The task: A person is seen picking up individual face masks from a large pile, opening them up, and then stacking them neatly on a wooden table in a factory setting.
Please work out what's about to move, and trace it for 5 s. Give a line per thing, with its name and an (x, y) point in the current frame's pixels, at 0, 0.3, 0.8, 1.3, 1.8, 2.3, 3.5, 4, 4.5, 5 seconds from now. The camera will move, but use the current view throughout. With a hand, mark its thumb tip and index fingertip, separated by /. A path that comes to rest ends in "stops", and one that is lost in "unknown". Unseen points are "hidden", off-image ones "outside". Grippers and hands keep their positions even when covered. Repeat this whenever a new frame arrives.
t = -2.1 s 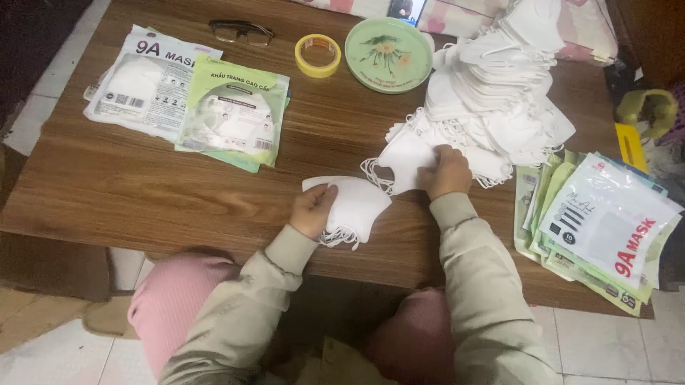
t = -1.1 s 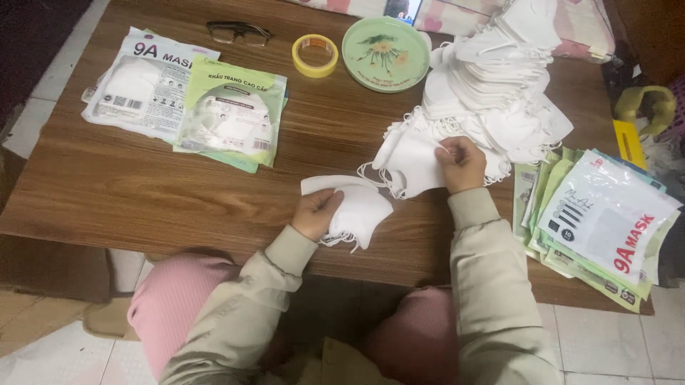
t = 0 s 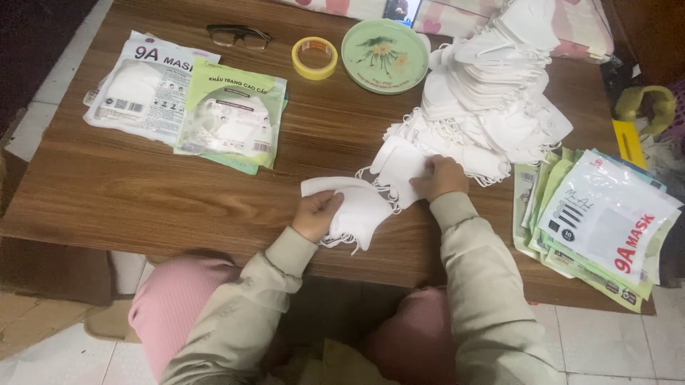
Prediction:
white face mask: (401, 170) (400, 169) (389, 192) (360, 211) hidden hidden hidden hidden hidden hidden
white face mask: hidden hidden hidden (408, 165) (402, 167) (403, 168) (354, 209) hidden hidden hidden
right hand: (416, 181)/(428, 166) (415, 179)/(421, 170) (389, 182)/(394, 174) (366, 205)/(367, 197) (411, 173)/(423, 158) (418, 184)/(432, 160) (370, 194)/(371, 190) (409, 179)/(427, 160) (431, 153)/(437, 151) (435, 165)/(444, 155)

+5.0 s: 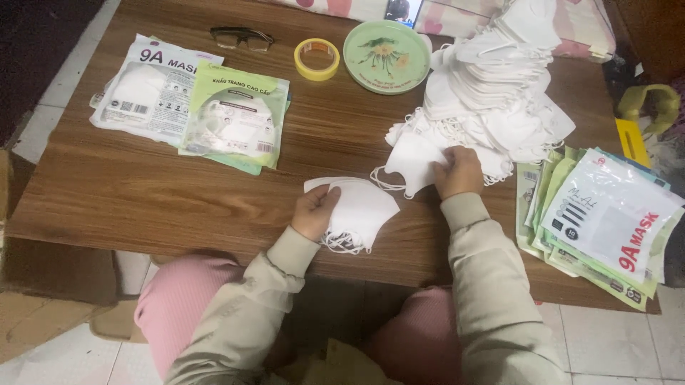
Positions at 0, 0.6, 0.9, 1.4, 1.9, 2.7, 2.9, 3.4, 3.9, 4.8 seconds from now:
white face mask: (413, 160) (412, 160) (411, 161) (413, 158) (417, 152) (411, 155) (412, 154) (416, 148) (369, 208) hidden
right hand: (438, 163)/(447, 153) (427, 172)/(443, 159) (427, 173)/(438, 162) (434, 168)/(447, 153) (440, 163)/(449, 147) (435, 162)/(441, 157) (432, 159)/(442, 149) (445, 140)/(451, 136) (390, 194)/(393, 191) (421, 173)/(435, 151)

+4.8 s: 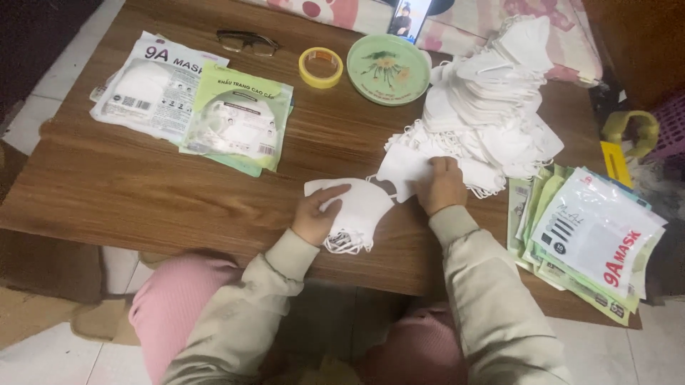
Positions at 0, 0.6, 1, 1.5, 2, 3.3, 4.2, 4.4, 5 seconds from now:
stack of white face masks: (354, 210) (348, 207) (338, 206) (327, 204) (319, 203) (346, 218) (342, 215) (335, 216) (346, 216)
white face mask: (405, 169) (401, 174) (405, 159) (332, 201) hidden hidden hidden hidden hidden
white face mask: hidden hidden hidden hidden hidden (403, 170) (409, 168) (369, 204) (350, 214)
left hand: (342, 202)/(348, 188) (334, 199)/(341, 191) (328, 189)/(328, 186) (306, 183)/(308, 180) (288, 179)/(295, 181) (333, 198)/(331, 198) stops
right hand: (416, 185)/(429, 164) (404, 188)/(426, 166) (423, 161)/(425, 157) (360, 185)/(363, 180) (335, 215)/(349, 191) (419, 181)/(428, 167) (420, 169)/(429, 162) (380, 198)/(383, 192) (356, 210)/(365, 199)

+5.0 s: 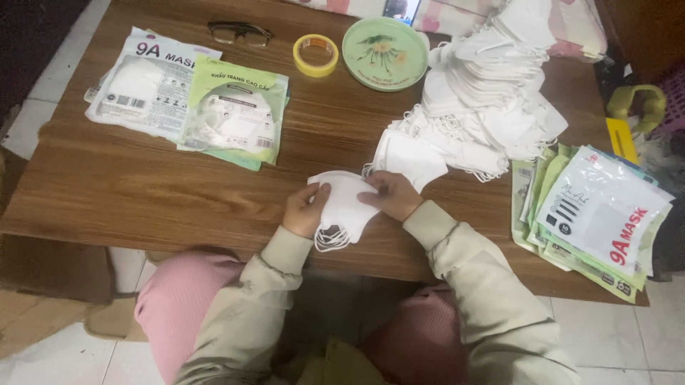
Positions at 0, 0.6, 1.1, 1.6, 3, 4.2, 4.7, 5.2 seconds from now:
white face mask: (412, 158) (404, 157) (411, 152) (350, 203) hidden hidden hidden hidden
white face mask: hidden hidden hidden (409, 158) (404, 163) (355, 206) hidden hidden
right hand: (355, 198)/(363, 186) (419, 175)/(429, 141) (433, 143)/(437, 140) (364, 190)/(366, 186) (432, 163)/(434, 158) (370, 189)/(369, 184) (417, 168)/(434, 142) (431, 152)/(432, 150)

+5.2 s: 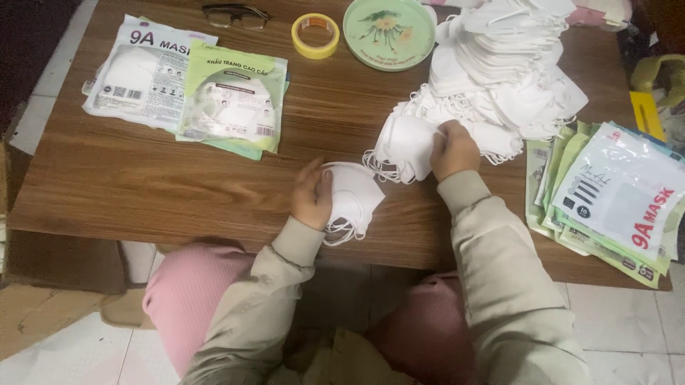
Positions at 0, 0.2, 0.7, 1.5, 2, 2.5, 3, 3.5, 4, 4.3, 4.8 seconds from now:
white face mask: (411, 143) (413, 134) (356, 189) hidden hidden hidden hidden hidden hidden hidden hidden
white face mask: hidden hidden (411, 140) (401, 142) (402, 144) (405, 148) (403, 149) (401, 150) (424, 130) (377, 193) (361, 200)
left hand: (327, 174)/(328, 168) (323, 171)/(328, 167) (323, 168)/(337, 171) (315, 165)/(323, 163) (321, 171)/(329, 167) (325, 171)/(329, 167) (329, 173)/(335, 168) (328, 173)/(335, 169) (331, 172)/(338, 170) (327, 171)/(337, 170) (351, 178)/(351, 172)
right hand: (439, 134)/(441, 132) (446, 123)/(449, 121) (371, 171)/(372, 163) (419, 156)/(430, 135) (430, 137)/(432, 131) (430, 147)/(435, 138) (416, 159)/(425, 152) (417, 158)/(425, 147) (431, 132)/(437, 123) (376, 189)/(376, 181) (368, 195)/(369, 188)

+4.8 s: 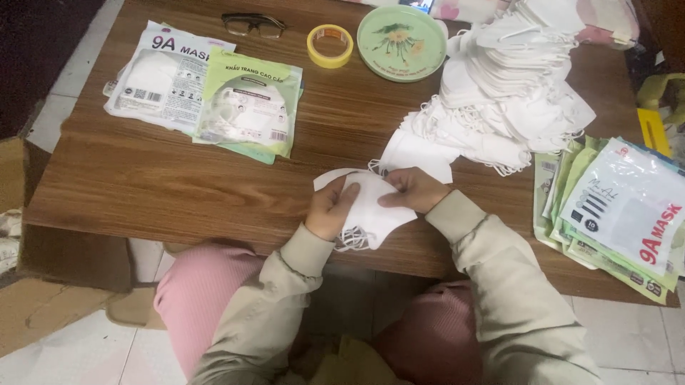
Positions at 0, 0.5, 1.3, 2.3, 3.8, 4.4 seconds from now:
white face mask: (420, 154) (420, 154) (416, 148) (367, 195) hidden hidden
white face mask: hidden hidden hidden (412, 148) (371, 197) hidden
left hand: (361, 184)/(360, 177) (337, 174)/(338, 167) (344, 179)/(347, 174) (345, 178)/(350, 174) (347, 170)/(358, 182) (343, 180)/(346, 181)
right hand: (376, 201)/(377, 194) (426, 143)/(439, 127) (443, 142)/(447, 139) (383, 173)/(382, 164) (390, 186)/(391, 172) (378, 190)/(379, 171)

